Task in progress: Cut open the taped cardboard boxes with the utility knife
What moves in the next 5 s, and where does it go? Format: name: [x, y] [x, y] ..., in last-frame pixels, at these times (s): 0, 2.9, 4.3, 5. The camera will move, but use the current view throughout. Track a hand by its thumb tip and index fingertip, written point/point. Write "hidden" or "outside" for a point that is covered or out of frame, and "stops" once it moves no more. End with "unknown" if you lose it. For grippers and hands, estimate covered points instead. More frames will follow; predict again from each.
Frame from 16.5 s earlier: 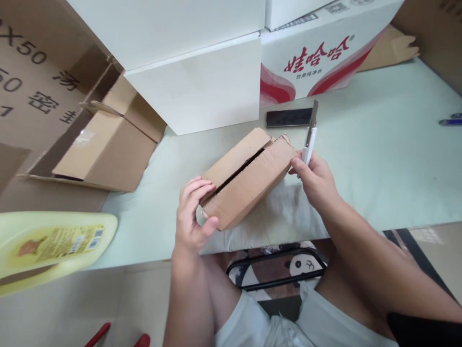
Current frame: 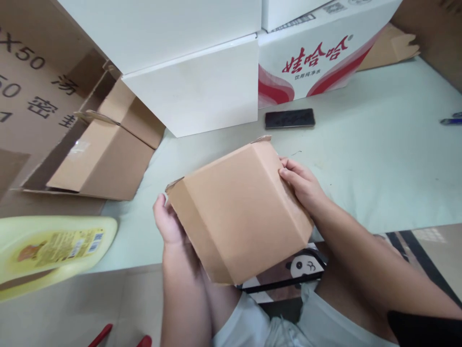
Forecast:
small brown taped cardboard box: [240, 209] [213, 190] [218, 188] [220, 189]
left hand: [163, 190]/[184, 185] [170, 188]/[178, 189] [172, 188]/[183, 187] [174, 188]/[183, 185]
right hand: [275, 169]/[279, 176] [275, 177]/[280, 181] [278, 171]/[288, 181] [279, 172]/[289, 182]

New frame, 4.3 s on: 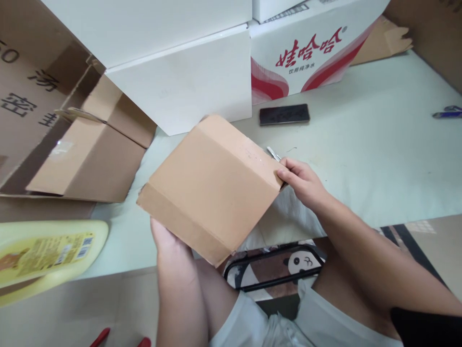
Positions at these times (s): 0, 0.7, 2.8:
small brown taped cardboard box: [212, 188] [213, 189] [217, 203]
right hand: [272, 169]/[284, 179] [273, 169]/[284, 179] [277, 160]/[278, 163]

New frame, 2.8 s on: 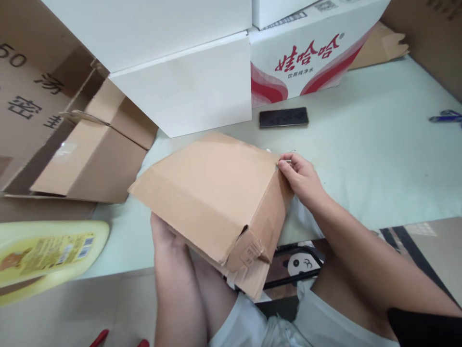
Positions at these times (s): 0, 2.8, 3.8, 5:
small brown taped cardboard box: [217, 204] [248, 211] [273, 146] outside
left hand: [167, 189]/[175, 188] [204, 208]/[200, 193] [164, 195]/[166, 193] [103, 228]/[114, 229]
right hand: [276, 162]/[277, 165] [273, 177]/[279, 178] [304, 179]/[303, 171] [254, 171]/[257, 163]

